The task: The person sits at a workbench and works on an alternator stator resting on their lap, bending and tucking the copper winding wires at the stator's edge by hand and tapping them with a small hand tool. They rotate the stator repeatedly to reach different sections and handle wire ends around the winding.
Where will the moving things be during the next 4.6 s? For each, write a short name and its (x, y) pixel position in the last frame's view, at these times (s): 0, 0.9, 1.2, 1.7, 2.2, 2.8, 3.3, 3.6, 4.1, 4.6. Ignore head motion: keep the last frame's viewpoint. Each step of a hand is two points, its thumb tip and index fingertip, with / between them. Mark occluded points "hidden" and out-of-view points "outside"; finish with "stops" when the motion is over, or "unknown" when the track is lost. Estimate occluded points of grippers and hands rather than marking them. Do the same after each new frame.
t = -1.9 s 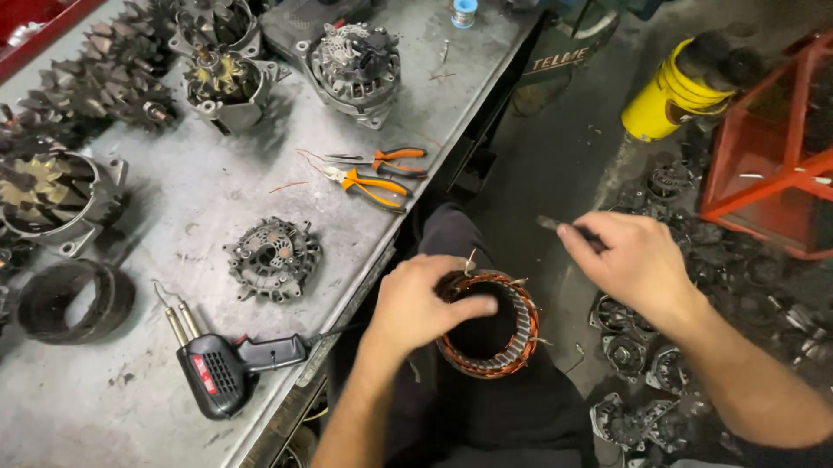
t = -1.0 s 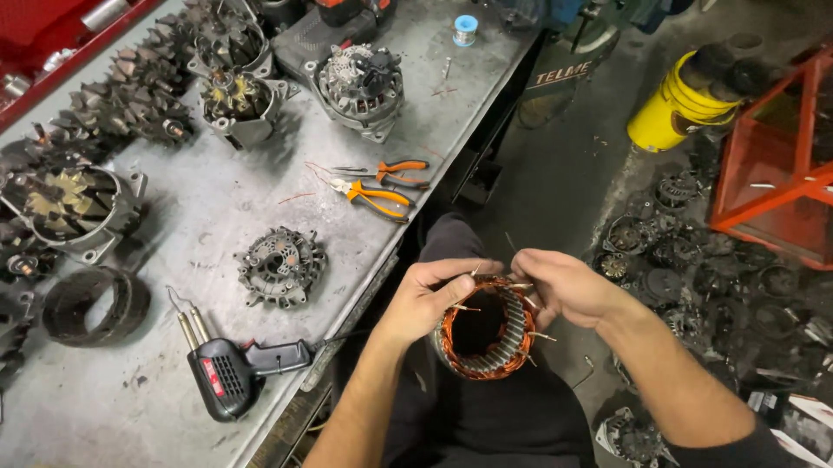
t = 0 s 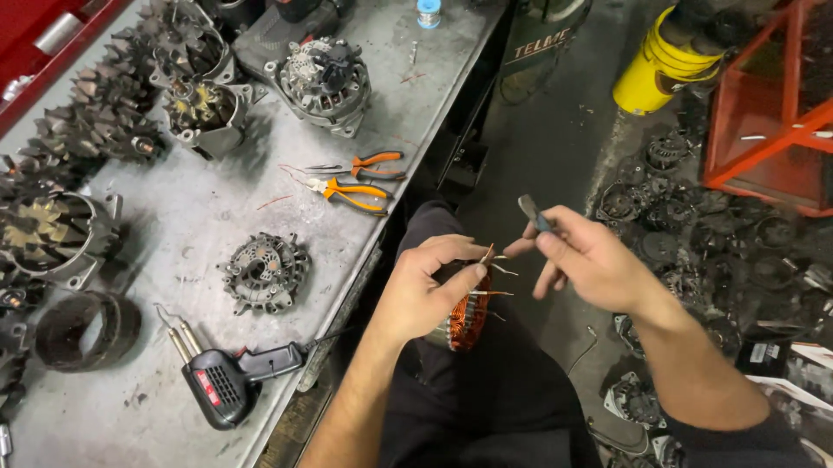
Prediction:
copper-wound alternator stator ring: (465, 304) (471, 305) (477, 307) (481, 298) (470, 284) (465, 281) (461, 282) (466, 301) (466, 295) (463, 315)
small dark scraping knife: (541, 222) (513, 249) hidden hidden hidden hidden hidden hidden (580, 220) (537, 232)
left hand: (483, 273)/(488, 255) (486, 259)/(490, 249) (486, 258)/(489, 250) (509, 265)/(511, 258) (512, 271)/(510, 257) (521, 273)/(515, 264) (520, 270)/(516, 263) (527, 271)/(520, 264) (521, 277)/(519, 271) (472, 266)/(477, 265)
right hand: (545, 234)/(533, 233) (518, 250)/(522, 246) (525, 231)/(551, 239) (547, 236)/(573, 253) (551, 237)/(585, 254) (560, 254)/(592, 266) (569, 248)/(607, 260) (567, 248)/(604, 263) (580, 244)/(605, 249) (514, 242)/(553, 248)

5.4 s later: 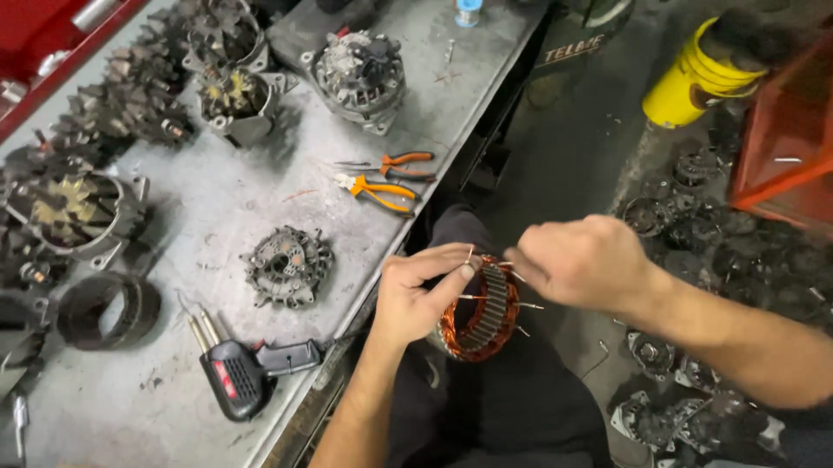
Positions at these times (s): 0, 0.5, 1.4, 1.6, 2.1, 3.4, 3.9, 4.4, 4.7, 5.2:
copper-wound alternator stator ring: (479, 309) (476, 311) (512, 319) (510, 318) (501, 338) (486, 317) (510, 325) (506, 314) stops
small dark scraping knife: (509, 264) (489, 257) (580, 242) hidden hidden hidden hidden hidden hidden hidden
left hand: (470, 270)/(477, 263) (467, 268)/(473, 260) (545, 287)/(543, 282) (540, 291)/(541, 283) (507, 288)/(511, 284) (479, 279)/(484, 269) (514, 289)/(516, 279) (534, 305)/(538, 289) (531, 303)/(535, 293) (526, 301)/(529, 287)
right hand: (509, 245)/(545, 252) (489, 260)/(523, 253) (571, 260)/(610, 270) (567, 270)/(607, 280) (540, 265)/(582, 270) (508, 252)/(543, 249) (534, 275)/(569, 265) (574, 269)/(614, 281) (565, 273)/(605, 283) (559, 277)/(597, 287)

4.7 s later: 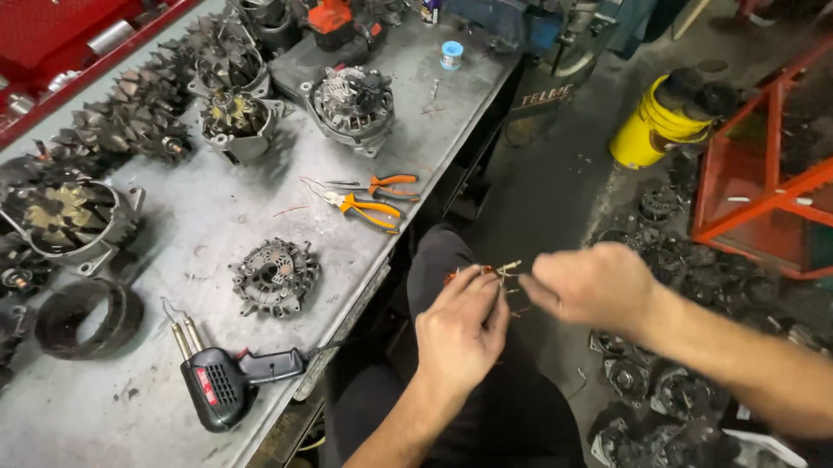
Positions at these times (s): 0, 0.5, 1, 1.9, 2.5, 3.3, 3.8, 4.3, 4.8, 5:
copper-wound alternator stator ring: (476, 306) (475, 303) (483, 313) (444, 312) (458, 310) (451, 340) (471, 357) (473, 359) (481, 356) (486, 354)
small dark scraping knife: hidden hidden hidden (510, 302) hidden hidden (472, 280) (494, 299) (498, 300) hidden
left hand: (496, 292)/(499, 281) (491, 290)/(494, 277) (490, 279)/(490, 272) (411, 275)/(422, 255) (394, 255)/(423, 252) (429, 269)/(443, 268) (476, 307)/(480, 299) (477, 304)/(480, 298) (483, 302)/(484, 297) (484, 302)/(485, 298)
right hand: (527, 268)/(562, 276) (522, 272)/(556, 281) (508, 272)/(547, 278) (466, 357)/(481, 285) (483, 374)/(541, 362) (515, 393)/(515, 388) (485, 285)/(481, 275) (500, 291)/(519, 290) (506, 288)/(529, 288) (521, 272)/(546, 275)

